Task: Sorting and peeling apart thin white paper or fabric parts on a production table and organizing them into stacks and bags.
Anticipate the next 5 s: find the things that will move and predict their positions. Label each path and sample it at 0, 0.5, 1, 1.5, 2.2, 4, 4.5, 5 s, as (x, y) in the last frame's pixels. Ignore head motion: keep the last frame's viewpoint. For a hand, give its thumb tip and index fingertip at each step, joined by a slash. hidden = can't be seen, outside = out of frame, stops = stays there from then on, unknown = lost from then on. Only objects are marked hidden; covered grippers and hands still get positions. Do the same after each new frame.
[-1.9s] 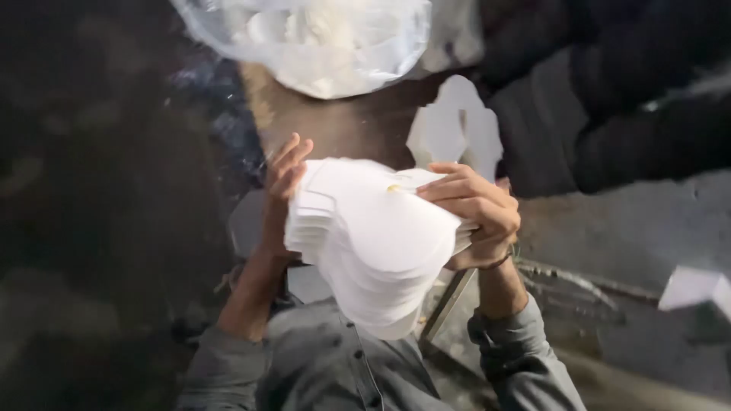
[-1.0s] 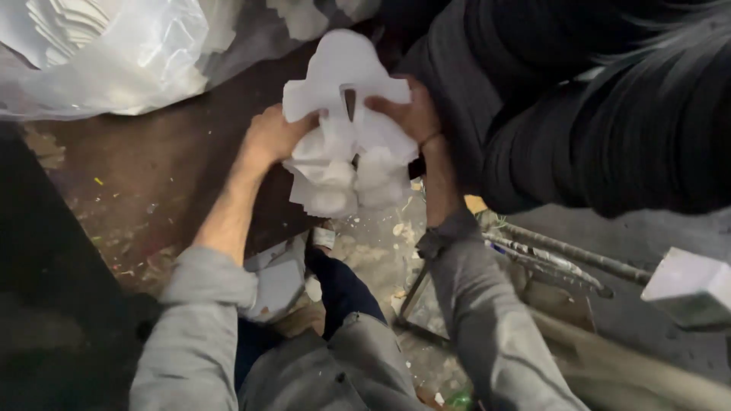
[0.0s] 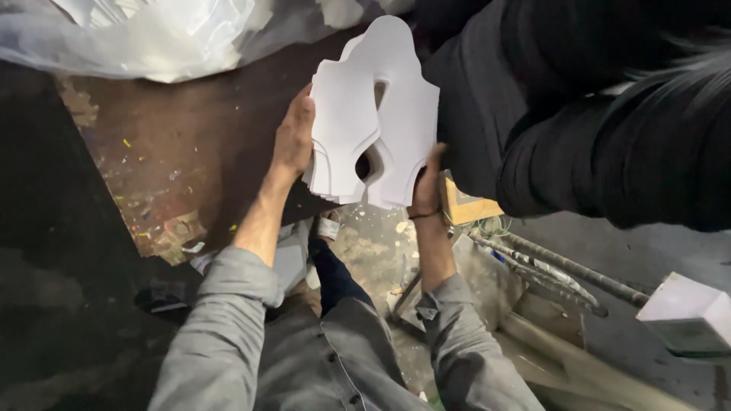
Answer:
thick stack of white cutouts: (375, 116) (357, 103) (357, 111) (361, 93) stops
clear plastic bag of cutouts: (126, 34) (126, 34) (126, 34) (126, 34) outside outside stops
loose stack of white cutouts: hidden hidden hidden hidden hidden outside (48, 90) (100, 244)
left hand: (307, 102)/(311, 86) (293, 151)/(289, 126) (301, 150)/(284, 133) (132, 139)/(64, 95) (155, 183)/(114, 185) (130, 163)/(102, 170) (149, 171)/(122, 174) (144, 171)/(119, 161)
right hand: (443, 147)/(417, 130) (352, 184)/(348, 174) (351, 196)/(345, 188) (233, 257)/(227, 241) (133, 72)/outside outside unknown

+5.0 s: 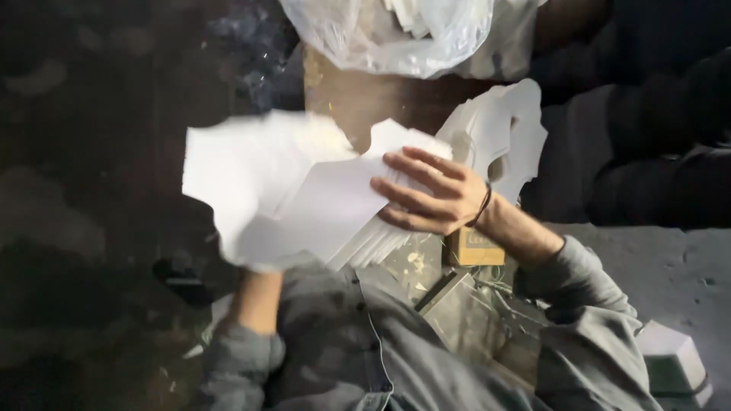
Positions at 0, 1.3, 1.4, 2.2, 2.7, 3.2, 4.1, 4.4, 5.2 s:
clear plastic bag of cutouts: (388, 32) (388, 32) (388, 32) (336, 73) (302, 99) hidden hidden hidden hidden
loose stack of white cutouts: (314, 192) (351, 192) (351, 197) (359, 175) stops
small bunch of white cutouts: hidden hidden hidden hidden hidden (298, 283) (344, 309) (261, 349) (263, 341)
left hand: (308, 157)/(283, 143) (344, 198)/(330, 181) (344, 208)/(319, 186) (301, 91)/(296, 74) (316, 200)/(313, 190) (258, 305)/(287, 273) (314, 359)/(325, 307) (258, 392)/(258, 328) (250, 391)/(234, 323)
right hand: (396, 202)/(388, 195) (389, 201)/(391, 198) (389, 204)/(393, 203) (389, 217)/(415, 213) (374, 230)/(368, 217) (359, 266)/(351, 260) (354, 342)/(347, 332) (358, 276)/(363, 262) (340, 292)/(331, 276)

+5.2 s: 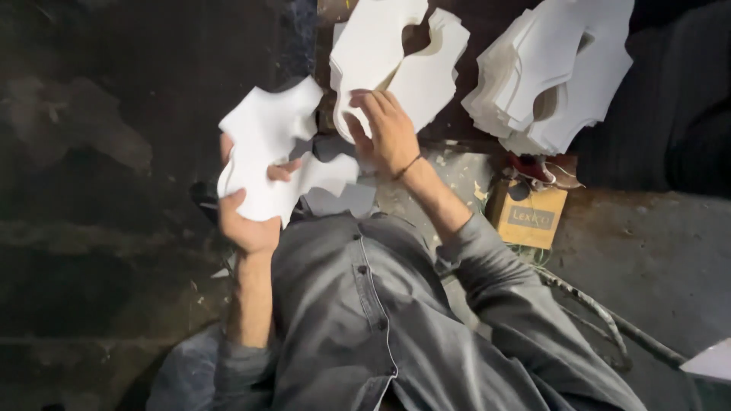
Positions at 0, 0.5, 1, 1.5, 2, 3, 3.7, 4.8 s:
small bunch of white cutouts: (265, 158) (268, 161) (257, 170) (266, 165) (277, 171) (253, 170) (262, 163) (245, 177)
left hand: (244, 195)/(239, 136) (253, 200)/(226, 136) (238, 198)/(215, 136) (250, 197)/(232, 133) (274, 190)/(261, 124) (239, 188)/(227, 130) (243, 195)/(228, 142) (227, 201)/(211, 145)
right hand: (355, 138)/(348, 115) (445, 75)/(434, 68) (346, 130)/(345, 109) (361, 134)/(358, 120) (365, 141)/(349, 114) (390, 120)/(380, 112) (334, 144)/(328, 115) (347, 135)/(346, 117)

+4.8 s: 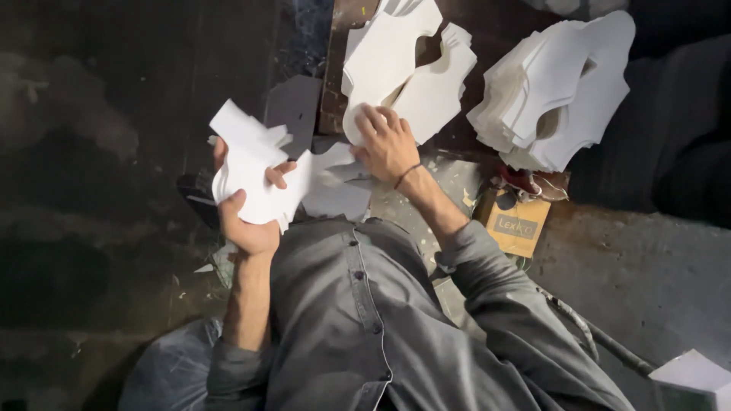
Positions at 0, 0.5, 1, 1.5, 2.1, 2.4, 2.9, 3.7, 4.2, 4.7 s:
small bunch of white cutouts: (257, 171) (263, 170) (266, 173) (265, 165) (277, 184) (277, 183) (269, 181) (269, 168) (287, 171) (248, 165)
left hand: (238, 195)/(223, 135) (248, 188)/(236, 129) (266, 191)/(254, 137) (253, 189)/(243, 137) (256, 191)/(263, 137) (262, 192)/(268, 138) (247, 193)/(242, 137) (249, 191)/(241, 136) (275, 191)/(270, 138) (233, 191)/(224, 138)
right hand: (359, 135)/(359, 117) (396, 120)/(398, 105) (455, 105)/(443, 99) (373, 143)/(370, 122) (375, 143)/(375, 125) (458, 95)/(454, 86) (368, 138)/(361, 117) (350, 132)/(347, 105) (378, 145)/(371, 127) (371, 144)/(365, 134)

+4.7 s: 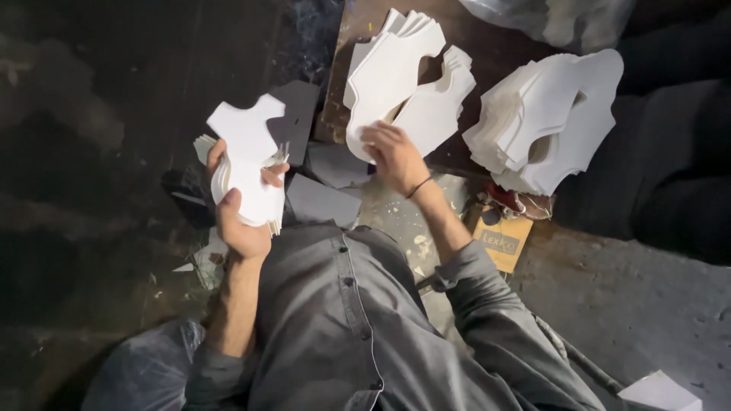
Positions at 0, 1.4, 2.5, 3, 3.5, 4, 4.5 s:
small bunch of white cutouts: (248, 169) (249, 172) (270, 182) (268, 192) (278, 186) (287, 170) (257, 185)
left hand: (233, 194)/(225, 142) (230, 192)/(209, 137) (261, 193)/(245, 135) (250, 200)/(238, 139) (268, 196)/(252, 139) (285, 198)/(264, 141) (240, 202)/(225, 137)
right hand: (368, 153)/(363, 142) (424, 110)/(420, 100) (464, 120)/(458, 105) (359, 150)/(366, 118) (387, 134)/(384, 126) (335, 204)/(319, 182) (442, 134)/(433, 108)

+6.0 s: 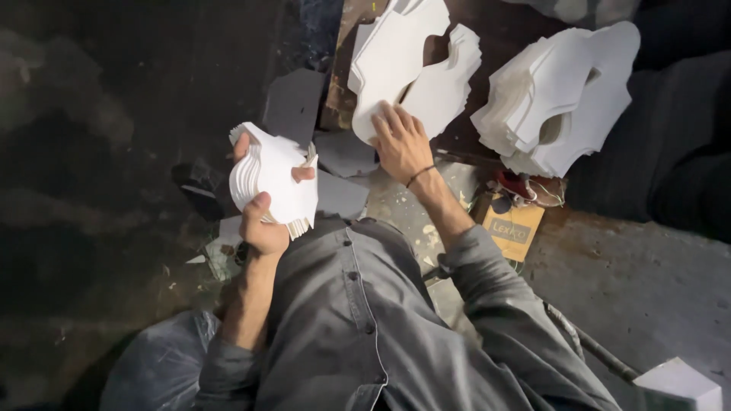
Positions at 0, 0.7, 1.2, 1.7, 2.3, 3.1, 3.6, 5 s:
small bunch of white cutouts: (274, 180) (282, 167) (268, 175) (273, 168) (280, 177) (279, 179) (281, 180) (266, 179)
left hand: (261, 196)/(245, 134) (283, 194)/(270, 145) (259, 193)/(234, 136) (254, 190)/(237, 135) (277, 198)/(258, 142) (270, 199)/(245, 140) (276, 197)/(253, 139) (266, 199)/(227, 143)
right hand: (374, 139)/(375, 109) (315, 197)/(299, 161) (450, 89)/(443, 84) (360, 130)/(359, 112) (372, 162)/(366, 147) (395, 126)/(390, 120) (465, 82)/(457, 85) (444, 116)/(431, 97)

